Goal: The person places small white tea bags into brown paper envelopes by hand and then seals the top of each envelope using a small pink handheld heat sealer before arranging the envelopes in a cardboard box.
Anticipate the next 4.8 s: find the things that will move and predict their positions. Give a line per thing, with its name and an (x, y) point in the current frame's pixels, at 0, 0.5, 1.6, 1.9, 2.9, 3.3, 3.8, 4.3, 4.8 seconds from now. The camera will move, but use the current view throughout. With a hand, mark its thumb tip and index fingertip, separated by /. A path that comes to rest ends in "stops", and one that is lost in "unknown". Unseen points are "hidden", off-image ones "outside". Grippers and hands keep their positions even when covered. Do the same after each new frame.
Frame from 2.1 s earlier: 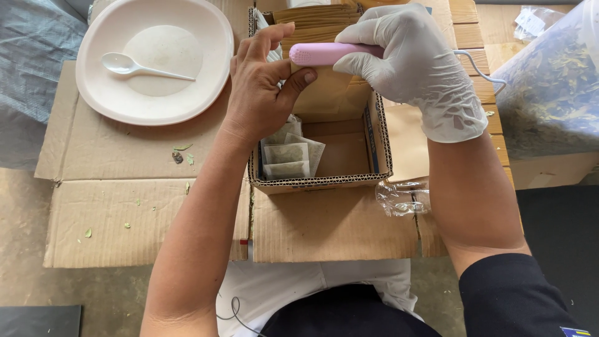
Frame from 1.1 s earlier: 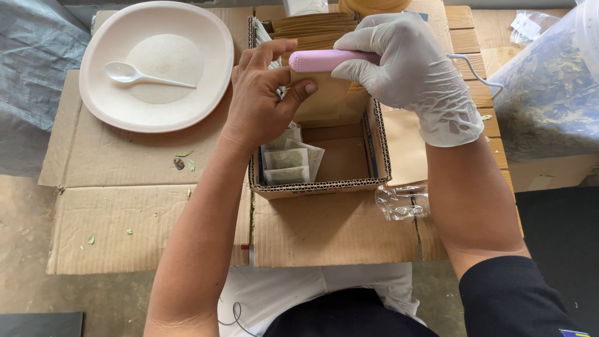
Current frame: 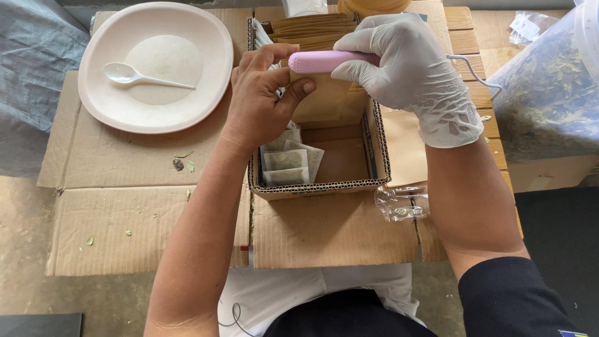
left hand: (314, 84)/(312, 74) (314, 84)/(314, 73) (315, 85)/(316, 70) (313, 85)/(314, 71) (315, 89)/(314, 76) (317, 91)/(313, 77) (318, 94)/(313, 81) stops

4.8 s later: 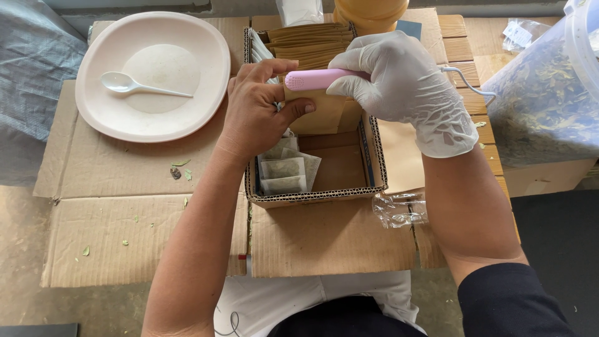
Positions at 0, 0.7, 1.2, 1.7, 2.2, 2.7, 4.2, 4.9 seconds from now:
pink handheld heat sealer: (333, 80) (333, 80) (333, 80) (333, 79) (333, 68) (333, 61) (332, 72) (329, 78)
left hand: (314, 104)/(308, 93) (315, 104)/(310, 91) (314, 105)/(309, 92) (314, 104)/(309, 91) (312, 98)/(305, 81) (311, 98)/(296, 86) (329, 92)/(310, 54) (335, 95)/(306, 76)
right hand: (331, 85)/(327, 75) (331, 87)/(327, 76) (331, 87)/(327, 76) (331, 84)/(329, 75) (331, 74)/(335, 71) (333, 66)/(341, 66) (328, 76)/(337, 75) (326, 83)/(335, 88)

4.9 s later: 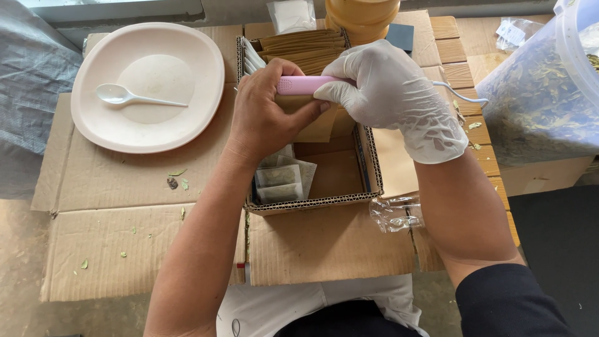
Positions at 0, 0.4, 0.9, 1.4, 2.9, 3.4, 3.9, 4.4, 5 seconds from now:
pink handheld heat sealer: (322, 85) (322, 84) (326, 88) (330, 87) (339, 61) (367, 66) (439, 70) (423, 85) (411, 98)
brown paper envelope: (308, 115) (308, 114) (314, 113) (315, 113) (319, 119) stops
left hand: (328, 102)/(298, 84) (326, 102)/(298, 83) (315, 103)/(307, 83) (319, 111)/(303, 67) (315, 121)/(298, 60) (322, 77)/(319, 47) (384, 76)/(396, 47) (415, 91)/(378, 84) (380, 94)/(372, 76)
right hand: (318, 90)/(328, 95) (319, 90)/(324, 91) (326, 94)/(326, 90) (331, 93)/(329, 87) (339, 73)/(338, 70) (362, 87)/(354, 59) (411, 93)/(418, 63) (398, 103)/(409, 90) (395, 115)/(394, 89)

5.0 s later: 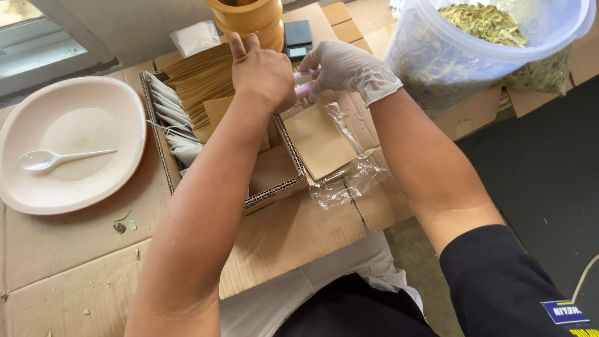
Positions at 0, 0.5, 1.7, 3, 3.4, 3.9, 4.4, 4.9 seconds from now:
pink handheld heat sealer: (304, 83) (308, 83) (310, 87) (322, 88) stops
brown paper envelope: (230, 122) (230, 122) (230, 122) (230, 122) (207, 105) (217, 123) (229, 129) (234, 136)
left hand: (286, 87)/(277, 73) (304, 89)/(290, 84) (299, 93)/(283, 82) (202, 123)/(208, 126) (163, 105)/(167, 105) (190, 129)/(178, 104) (202, 132)/(196, 125) (205, 135)/(199, 137)
right hand: (306, 102)/(300, 79) (308, 101)/(297, 89) (302, 83)/(288, 59) (236, 133)/(222, 92) (241, 106)/(223, 74) (225, 105)/(212, 106) (233, 115)/(223, 111) (247, 123)/(245, 118)

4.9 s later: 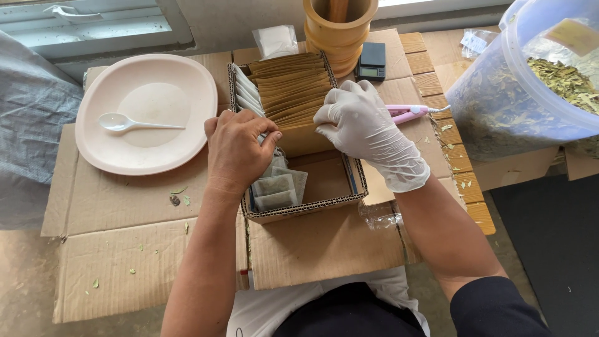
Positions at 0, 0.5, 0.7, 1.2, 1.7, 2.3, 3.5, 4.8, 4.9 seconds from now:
left hand: (280, 134)/(275, 134) (287, 137)/(282, 132) (287, 140)/(283, 135) (288, 143)/(281, 133) (287, 144)/(278, 126) (290, 146)/(280, 124) (291, 155)/(282, 132) (273, 147)/(270, 146) (276, 146)/(272, 145)
right hand: (319, 130)/(319, 126) (321, 132)/(324, 129) (322, 132)/(324, 128) (322, 130)/(324, 127) (319, 131)/(317, 124) (314, 127)/(311, 121) (304, 140)/(305, 130) stops

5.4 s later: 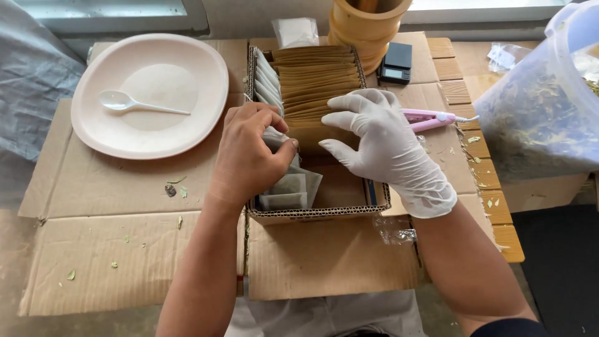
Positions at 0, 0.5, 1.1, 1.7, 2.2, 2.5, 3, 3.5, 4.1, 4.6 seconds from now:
small white tea bag: (277, 143) (278, 146) (286, 140) (322, 141) (328, 148) stops
left hand: (293, 142)/(283, 135) (282, 142)/(282, 138) (289, 131)/(285, 133) (335, 131)/(324, 121) (315, 142)/(309, 133) (316, 136)/(309, 130) (314, 138)/(314, 130) (315, 133)/(310, 136) (311, 130)/(309, 122) (315, 142)/(310, 123)
right hand: (327, 146)/(324, 124) (333, 136)/(331, 119) (331, 136)/(330, 122) (333, 135)/(337, 94) (348, 133)/(336, 95) (343, 129)/(336, 97) (348, 136)/(335, 97) (345, 132)/(336, 93) (345, 136)/(336, 95) (346, 137)/(338, 97)

